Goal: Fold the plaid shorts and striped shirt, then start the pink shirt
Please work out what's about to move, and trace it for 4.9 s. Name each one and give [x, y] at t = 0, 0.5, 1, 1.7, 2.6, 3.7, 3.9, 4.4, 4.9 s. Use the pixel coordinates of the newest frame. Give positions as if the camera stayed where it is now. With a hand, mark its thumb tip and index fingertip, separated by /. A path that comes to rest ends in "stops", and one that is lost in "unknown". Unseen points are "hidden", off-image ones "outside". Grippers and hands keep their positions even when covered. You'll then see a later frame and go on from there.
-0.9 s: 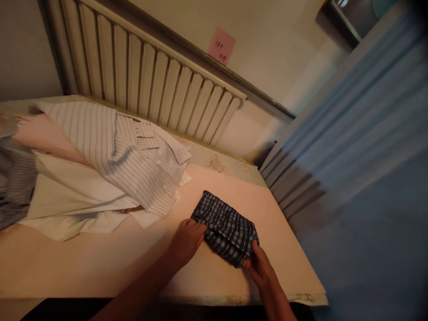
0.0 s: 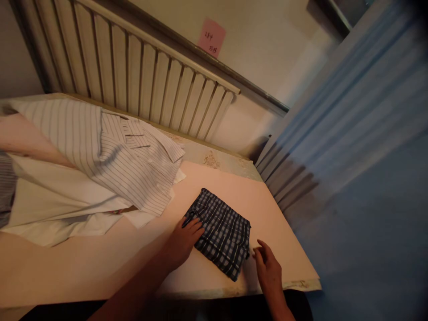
left hand: [195, 237]/[205, 231] [193, 238]/[203, 228] [189, 236]/[201, 228] [180, 232]/[190, 214] [192, 243]/[202, 236] [223, 242]/[224, 228] stops
right hand: [252, 248]/[253, 241] [210, 265]/[211, 240] [211, 261]/[211, 240] [213, 261]/[212, 241] [232, 266]/[218, 245] [249, 266]/[250, 250] [253, 263]/[250, 255] [259, 268]/[252, 266] [265, 255]/[261, 260]

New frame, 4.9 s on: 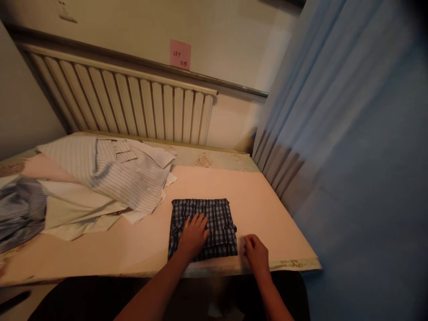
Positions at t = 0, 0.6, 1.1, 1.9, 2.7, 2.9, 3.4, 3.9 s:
dark plaid shorts: [203, 228] [202, 229] [203, 229] [225, 222] [231, 221] [237, 217] [241, 212] [247, 210]
left hand: [207, 229]/[208, 218] [199, 230]/[201, 218] [185, 237]/[189, 223] [178, 232]/[177, 223] [180, 234]/[178, 224] stops
right hand: [243, 237]/[241, 242] [211, 240]/[208, 225] [220, 258]/[215, 238] [255, 220]/[255, 216] [256, 221]/[255, 219] [256, 211]/[254, 204] [243, 237]/[237, 227] [251, 239]/[246, 225]

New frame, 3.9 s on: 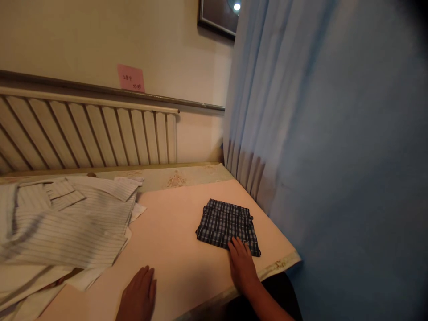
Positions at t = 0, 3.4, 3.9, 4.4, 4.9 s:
dark plaid shorts: [227, 226] [227, 204] stops
right hand: [236, 256]/[229, 242] [224, 222]/[216, 213] [225, 223]/[218, 213] [219, 224]/[218, 215] [226, 222]/[223, 216]

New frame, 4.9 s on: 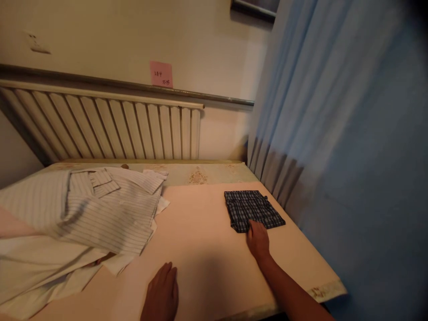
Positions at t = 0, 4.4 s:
white striped shirt: [90, 208] [101, 252]
left hand: [173, 281]/[176, 269] [43, 279]/[45, 282]
right hand: [251, 228]/[248, 221] [206, 255]/[203, 255]

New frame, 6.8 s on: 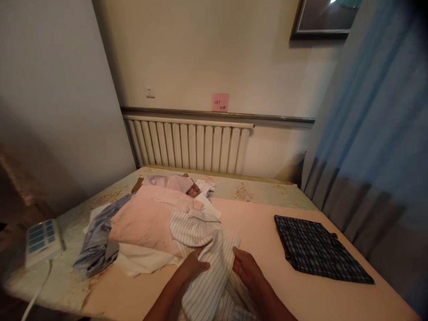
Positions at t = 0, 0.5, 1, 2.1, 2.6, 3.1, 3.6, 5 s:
white striped shirt: [211, 263] [200, 258] [217, 265] [230, 258] [243, 274] [241, 287] [249, 296] [235, 239]
left hand: [207, 267]/[211, 248] [193, 278]/[196, 263] [208, 277]/[211, 259] [215, 286]/[219, 269] outside/[216, 306] outside outside [210, 250]/[210, 247]
right hand: [233, 249]/[228, 253] [206, 246]/[207, 236] [225, 241]/[225, 235] [243, 249]/[242, 240] [277, 287]/[274, 282] [275, 316]/[267, 305] outside unknown

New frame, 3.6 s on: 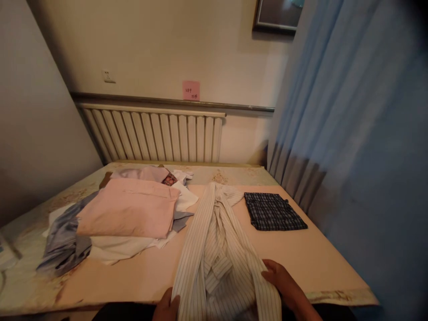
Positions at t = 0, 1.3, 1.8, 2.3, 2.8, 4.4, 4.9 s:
white striped shirt: [219, 257] [209, 217] [217, 221] [213, 222] [204, 217] [216, 229] [216, 231]
left hand: [178, 293]/[180, 290] [188, 230]/[188, 228] unknown

